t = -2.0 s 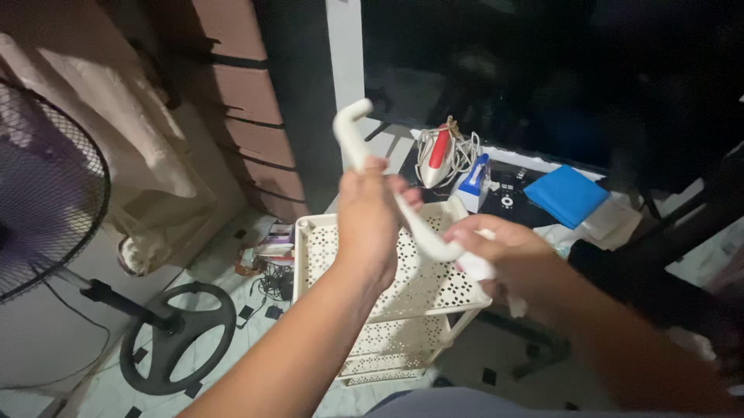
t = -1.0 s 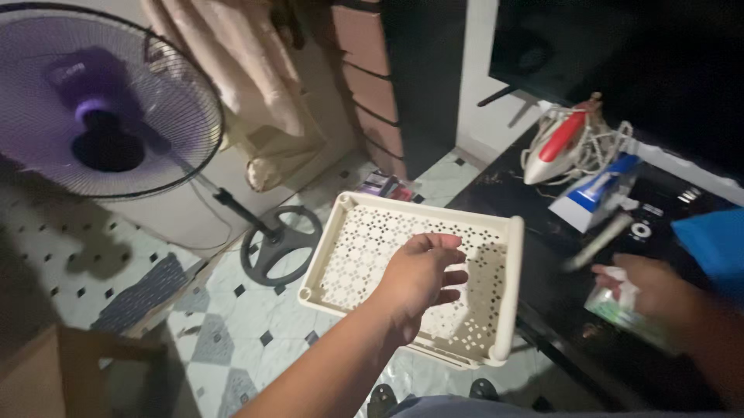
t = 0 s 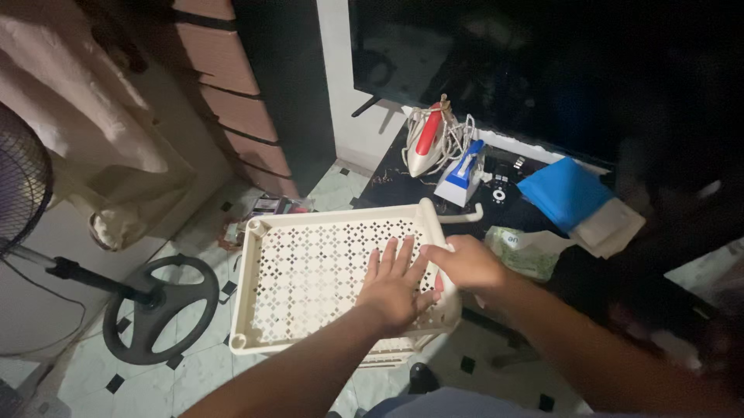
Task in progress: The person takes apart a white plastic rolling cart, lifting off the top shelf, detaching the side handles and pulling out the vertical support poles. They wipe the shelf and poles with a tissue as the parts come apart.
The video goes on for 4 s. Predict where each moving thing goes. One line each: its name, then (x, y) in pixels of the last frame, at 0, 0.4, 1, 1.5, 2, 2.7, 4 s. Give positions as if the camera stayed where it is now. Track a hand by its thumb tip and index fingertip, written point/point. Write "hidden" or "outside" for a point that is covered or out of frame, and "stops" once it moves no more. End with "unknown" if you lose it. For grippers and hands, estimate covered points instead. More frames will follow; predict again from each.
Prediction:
white curved cart handle: (441, 261) (438, 252) (442, 235) (471, 145) (295, 217) (164, 309) outside
white tissue: (482, 264) (473, 278) (480, 237) (486, 196) (450, 208) (392, 227) (341, 229)
left hand: (436, 296)/(424, 249) (438, 296)/(414, 238) (437, 292)/(404, 220) (424, 276)/(394, 222) (361, 238)/(364, 251) (314, 250)/(330, 268) (298, 239)/(310, 251)
right hand: (424, 249)/(426, 265) (420, 237)/(422, 247) (416, 219)/(414, 224) (454, 134)/(456, 127) (360, 191)/(368, 198) (411, 127)/(399, 174) (330, 96)/(330, 155)

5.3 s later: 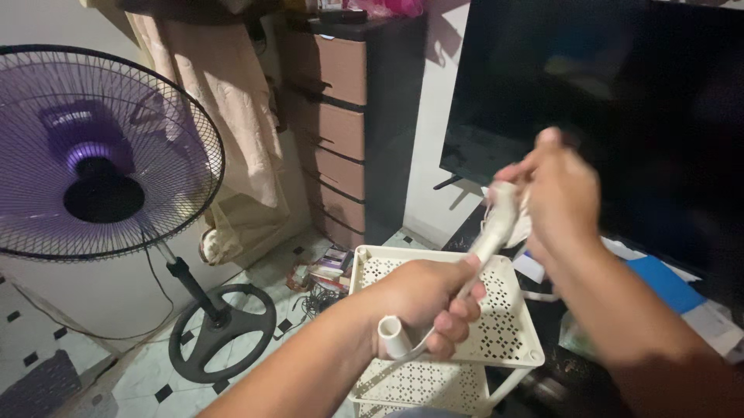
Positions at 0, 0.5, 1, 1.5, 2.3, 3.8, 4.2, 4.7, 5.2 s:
white curved cart handle: (467, 279) (403, 229) (402, 226) (418, 213) (443, 234) (463, 224) (469, 227) (464, 223) (450, 218)
white tissue: (520, 221) (411, 255) (457, 241) (435, 289) (470, 202) (552, 185) (518, 147) (540, 139) (528, 158)
left hand: (472, 262)/(474, 294) (399, 217)/(441, 233) (402, 198)/(420, 221) (414, 189)/(438, 207) (459, 246)/(447, 243) (485, 228)/(485, 243) (493, 232)/(490, 247) (486, 225)/(485, 247) (473, 226)/(470, 246)
right hand: (558, 132)/(529, 155) (419, 271)/(399, 232) (457, 223)/(455, 216) (430, 255)/(430, 250) (454, 198)/(463, 188) (565, 139)/(545, 152) (515, 144)/(521, 152) (522, 127)/(535, 129) (502, 147)/(508, 155)

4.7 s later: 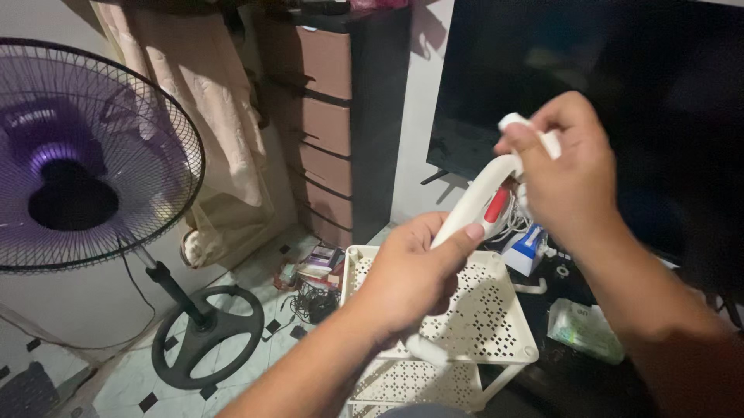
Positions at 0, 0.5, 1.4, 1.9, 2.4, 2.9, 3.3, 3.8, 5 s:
white curved cart handle: (455, 228) (440, 223) (463, 262) (603, 281) (552, 315) (538, 297) stops
white tissue: (529, 137) (517, 156) (448, 238) (572, 293) (545, 345) (545, 331) (512, 288) (356, 346) hidden
white perforated cart shelf: (442, 304) (442, 304) (442, 304) (442, 304) (442, 304) (442, 304) (442, 304) (436, 305) (503, 311)
white plastic rolling cart frame: (418, 385) (418, 385) (418, 385) (418, 385) (418, 385) (418, 385) (418, 385) (392, 404) (386, 381)
white straight support pole: hidden hidden hidden hidden hidden hidden (352, 374) (347, 372) (418, 315)
left hand: (476, 226)/(475, 248) (462, 228)/(459, 247) (465, 271)/(445, 285) (484, 265)/(493, 281) (474, 333)/(479, 333) (438, 351)/(437, 363) outside (359, 360)/(356, 355) (446, 318)/(441, 318)
right hand: (510, 125)/(524, 127) (491, 146)/(497, 153) (453, 235)/(452, 241) (572, 292)/(565, 287) (538, 328)/(533, 333) (543, 326)/(534, 320) (506, 278)/(498, 256) (362, 359)/(363, 350) (427, 279)/(440, 285)

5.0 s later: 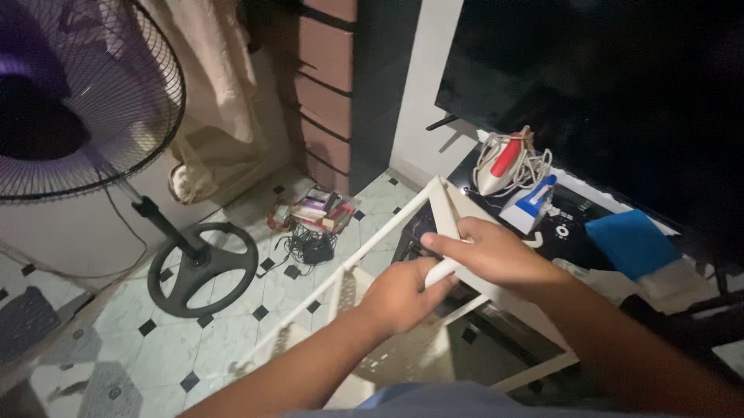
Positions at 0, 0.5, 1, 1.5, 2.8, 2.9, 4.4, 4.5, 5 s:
white tissue: hidden hidden hidden (474, 288) (475, 294) (476, 261) (490, 256) (475, 270) (443, 326)
white perforated cart shelf: (511, 284) (513, 295) (533, 277) (535, 260) (555, 322) (550, 326) (473, 234) (480, 238) (517, 315)
white plastic rolling cart frame: (378, 343) (358, 304) (376, 268) (386, 321) (412, 346) (412, 339) (395, 321) (397, 326) (364, 340)
white straight support pole: (418, 287) (394, 327) (395, 299) (425, 342) hidden hidden (382, 304) (385, 290) (321, 351)
left hand: (448, 289)/(442, 287) (431, 328)/(434, 312) (440, 313)/(436, 295) (413, 210)/(401, 201) (429, 271)/(417, 276) (430, 263)/(419, 257) (413, 295)/(415, 291) (418, 287)/(418, 285) (379, 346)/(375, 328)
right hand: (431, 246)/(444, 251) (424, 295)/(436, 272) (447, 273)/(459, 253) (437, 292)/(447, 274) (462, 308)/(469, 298) (458, 275)/(466, 270) (466, 255)/(457, 245) (452, 278)/(441, 242) (440, 347)/(434, 314)

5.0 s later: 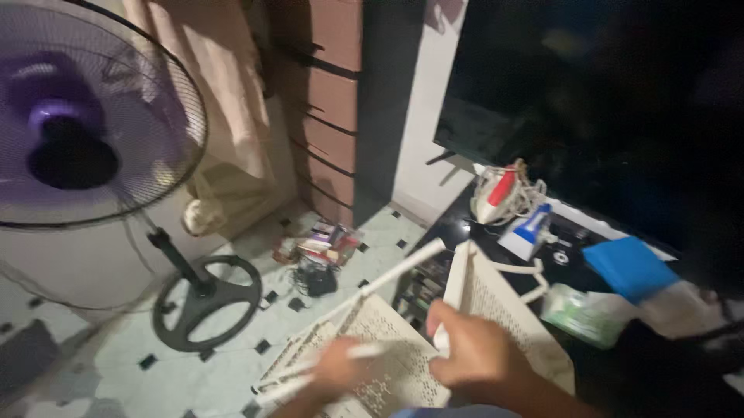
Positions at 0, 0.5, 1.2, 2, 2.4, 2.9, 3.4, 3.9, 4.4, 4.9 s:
white tissue: (442, 340) (439, 339) (435, 367) (440, 255) (461, 328) (470, 336) (493, 363) (511, 240) (547, 199) (614, 192)
white perforated cart shelf: (508, 325) (533, 335) (477, 346) (497, 368) stops
white plastic rolling cart frame: (366, 354) (371, 404) (371, 404) (371, 404) (371, 404) (371, 404) (371, 404) hidden hidden hidden
white straight support pole: (325, 368) (351, 315) (371, 316) (453, 267) (408, 227) (385, 219) (395, 229) (445, 245) (484, 288) (532, 280)
left hand: (382, 364)/(378, 347) (381, 277)/(368, 287) (399, 318)/(377, 322) (411, 184)/(434, 192) (355, 123)/(401, 130) (313, 115)/(342, 148) (348, 123)/(368, 156) (469, 252)/(455, 255) (510, 297)/(477, 286) (546, 257)/(540, 297)
right hand: (438, 361)/(432, 329) (449, 355)/(433, 322) (408, 382)/(403, 327) (464, 220)/(452, 203) (444, 238)/(437, 253) (462, 245)/(453, 258) (443, 239)/(423, 270) (557, 179)/(519, 198) (558, 157)/(539, 179) (620, 125)/(582, 145)

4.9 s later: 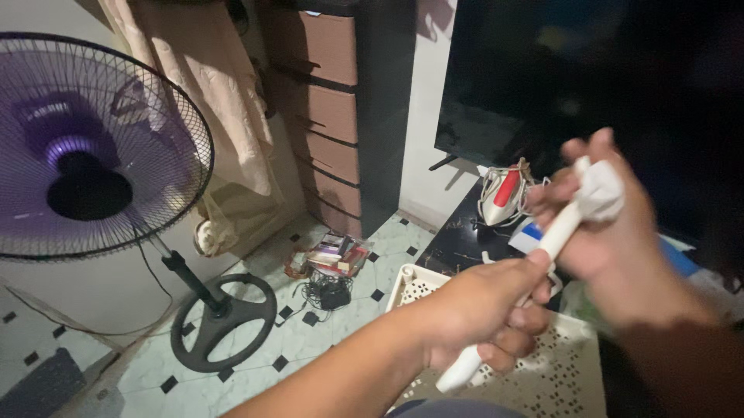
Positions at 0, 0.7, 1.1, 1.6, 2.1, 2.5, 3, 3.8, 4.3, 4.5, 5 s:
white tissue: (598, 192) (549, 233) (558, 224) (583, 189) (552, 216) (543, 223) (510, 238) (472, 278) (601, 293) (586, 324) (557, 302)
white straight support pole: (523, 279) (528, 242) (525, 246) (517, 253) (487, 283) (478, 285) (474, 284) (493, 246) (600, 265) (574, 296) (560, 278)
left hand: (537, 257)/(535, 296) (513, 250)/(508, 292) (507, 261)/(506, 303) (517, 267)/(497, 306) (476, 294)/(458, 331) (478, 299)/(452, 329) (482, 293)/(468, 322) (462, 283)/(467, 304) (460, 324)/(454, 332) (445, 319)/(438, 330) (447, 323)/(439, 335)
right hand: (596, 129)/(563, 149) (536, 178)/(524, 218) (555, 175)/(533, 216) (589, 149)/(557, 168) (546, 176)/(541, 194) (528, 189)/(524, 202) (497, 218)/(497, 216) (467, 246)/(451, 260) (590, 294)/(604, 280) (578, 336)/(583, 322) (550, 315)/(549, 300)

